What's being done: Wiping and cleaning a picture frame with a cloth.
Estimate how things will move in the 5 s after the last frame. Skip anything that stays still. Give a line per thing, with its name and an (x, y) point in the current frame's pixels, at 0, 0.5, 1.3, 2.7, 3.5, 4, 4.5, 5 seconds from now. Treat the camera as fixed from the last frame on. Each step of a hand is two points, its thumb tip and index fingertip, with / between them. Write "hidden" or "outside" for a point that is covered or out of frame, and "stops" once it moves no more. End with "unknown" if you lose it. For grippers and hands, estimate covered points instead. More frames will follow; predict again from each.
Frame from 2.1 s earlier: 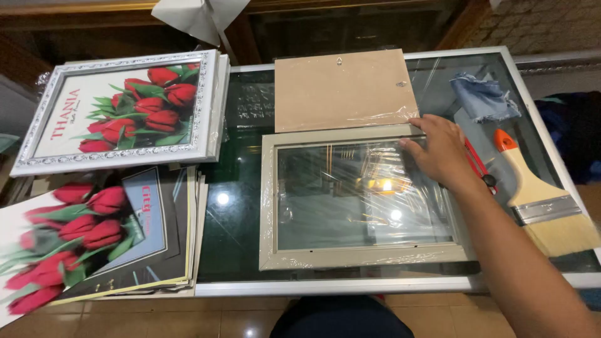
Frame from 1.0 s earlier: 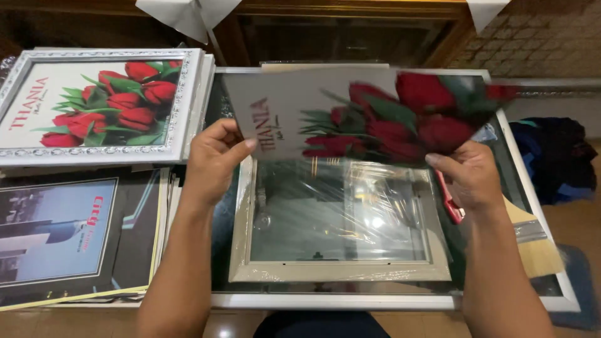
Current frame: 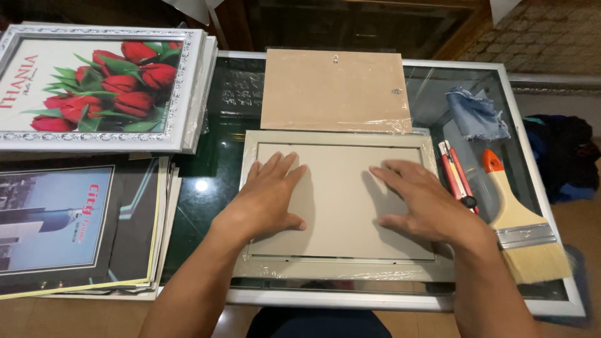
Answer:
clear plastic film: (336, 116) (336, 116) (336, 116) (333, 118) (334, 104) (341, 64) (341, 61) (331, 104)
left hand: (304, 230)/(305, 169) (291, 151)/(292, 143) (331, 256)/(320, 156) (268, 132)/(251, 120) (280, 118)/(276, 112) (268, 46)/(262, 30) (261, 85)/(229, 49) (275, 141)/(261, 126)
right hand: (381, 222)/(375, 178) (389, 156)/(388, 143) (328, 261)/(329, 161) (409, 132)/(421, 126) (396, 89)/(399, 86) (438, 59)/(444, 56) (444, 83)/(467, 55) (390, 134)/(402, 132)

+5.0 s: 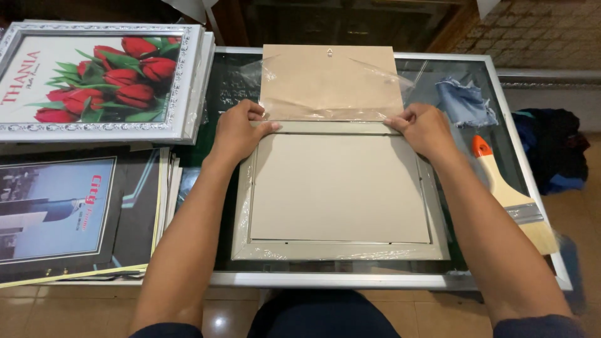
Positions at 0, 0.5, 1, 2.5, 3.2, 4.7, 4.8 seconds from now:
red tulip print sheet with plain beige back: (338, 188) (338, 188) (342, 189) (334, 90) (333, 79) stops
blue denim cloth: (466, 103) (466, 103) (466, 103) (466, 103) (423, 105) (244, 141) (245, 130)
clear plastic film: (331, 94) (333, 97) (342, 125) (336, 128) hidden hidden hidden
left hand: (276, 129)/(263, 115) (280, 138)/(266, 125) (283, 139)/(264, 111) (280, 104)/(259, 76) (255, 127)/(250, 119) (255, 141)/(253, 119) (259, 155)/(239, 127)
right hand: (387, 124)/(399, 123) (415, 133)/(413, 130) (421, 118)/(425, 118) (390, 107)/(403, 79) (427, 123)/(436, 108) (285, 165)/(282, 148) (295, 157)/(286, 140)

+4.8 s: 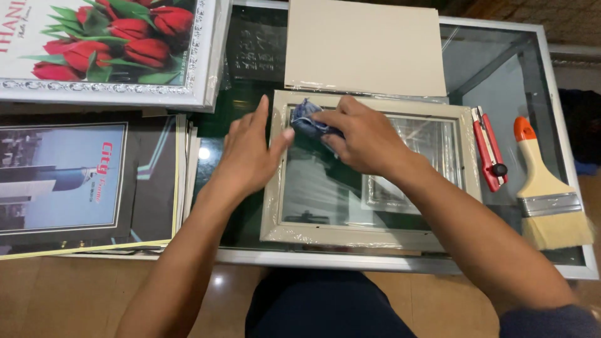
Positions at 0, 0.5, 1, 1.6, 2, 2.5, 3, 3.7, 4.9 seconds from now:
blue denim cloth: (311, 122) (300, 183) (343, 225) (304, 120) (313, 107) (415, 111) (468, 117) (485, 204) (359, 188)
beige picture frame with glass: (374, 171) (380, 170) (401, 169) (381, 172) (370, 172) (368, 170) (365, 170) (366, 166) (383, 173)
left hand: (289, 135)/(264, 99) (325, 246)/(270, 172) (331, 236)/(338, 188) (294, 141)/(282, 117) (310, 132)/(302, 129) (401, 139)/(397, 113) (445, 136)/(448, 123) (454, 201)/(476, 193) (344, 188)/(334, 162)
right hand: (328, 138)/(319, 118) (320, 197)/(298, 182) (349, 233)/(335, 210) (443, 137)/(453, 117) (474, 128)/(472, 137) (467, 124)/(470, 133) (465, 132)/(463, 120) (468, 129)/(471, 113) (425, 170)/(420, 133)

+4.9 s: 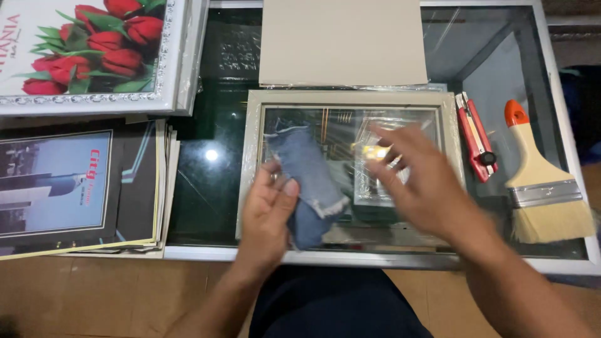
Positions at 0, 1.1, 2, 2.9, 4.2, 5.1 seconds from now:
blue denim cloth: (306, 183) (356, 215) (355, 201) (262, 118) (265, 118) (278, 128)
left hand: (295, 184)/(290, 159) (348, 193)/(330, 185) (370, 273)/(350, 175) (250, 158)/(239, 129) (289, 249)/(236, 169) (292, 248)/(249, 172)
right hand: (380, 163)/(378, 125) (361, 224)/(363, 196) (361, 203)/(346, 184) (274, 135)/(281, 125) (288, 124)/(269, 108) (284, 139)/(287, 127)

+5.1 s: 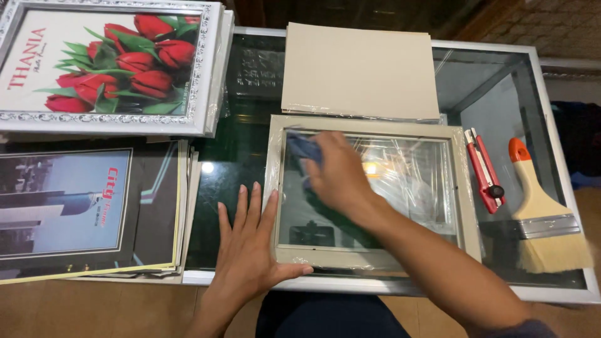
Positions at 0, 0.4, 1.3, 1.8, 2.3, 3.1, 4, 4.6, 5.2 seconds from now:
blue denim cloth: (303, 150) (405, 146) (323, 172) (283, 204) (449, 217) (417, 146) (444, 155) (454, 185) (460, 228)
beige picture frame with glass: (370, 193) (365, 192) (366, 190) (367, 186) (373, 193) (380, 185) stops
left hand: (312, 270)/(274, 192) (310, 266)/(269, 190) (310, 264)/(266, 186) (308, 261)/(266, 188) (317, 271)/(272, 187) (413, 155)/(416, 128) (422, 158)/(435, 154) (439, 195)/(438, 194) (454, 237)/(454, 238)
right hand: (310, 161)/(312, 149) (408, 153)/(413, 152) (336, 188)/(336, 172) (309, 227)/(307, 209) (448, 224)/(448, 210) (465, 156)/(466, 144) (454, 152)/(455, 131) stops

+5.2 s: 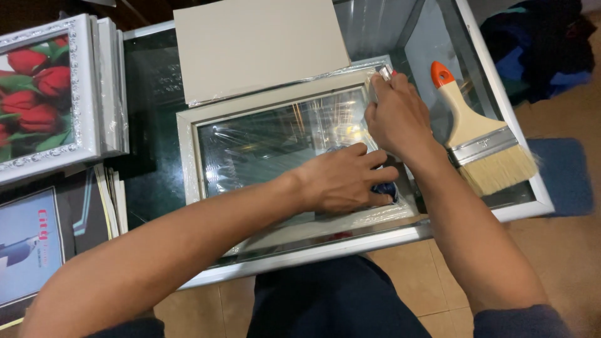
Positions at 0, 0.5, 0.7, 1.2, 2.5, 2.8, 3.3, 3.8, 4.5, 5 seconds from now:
blue denim cloth: (384, 188) (337, 197) (300, 203) (214, 210) (249, 132) (190, 136) (196, 224) (387, 192) (193, 222) (326, 161)
beige picture frame with glass: (293, 161) (290, 161) (286, 161) (262, 179) (255, 172) (252, 181) (254, 184) (250, 169) stops
left hand: (377, 199)/(381, 199) (327, 207)/(336, 207) (293, 216)/(292, 215) (194, 227)/(225, 205) (185, 210)/(174, 185) (181, 211)/(172, 186) (176, 210)/(167, 187) (231, 255)/(168, 196) stops
right hand: (372, 107)/(375, 80) (373, 107)/(375, 79) (371, 108)/(373, 82) (339, 142)/(339, 98) (253, 141)/(254, 127) (202, 141)/(197, 130) (211, 235)/(196, 233) (405, 197)/(381, 188) (205, 220)/(194, 209) (328, 175)/(335, 158)

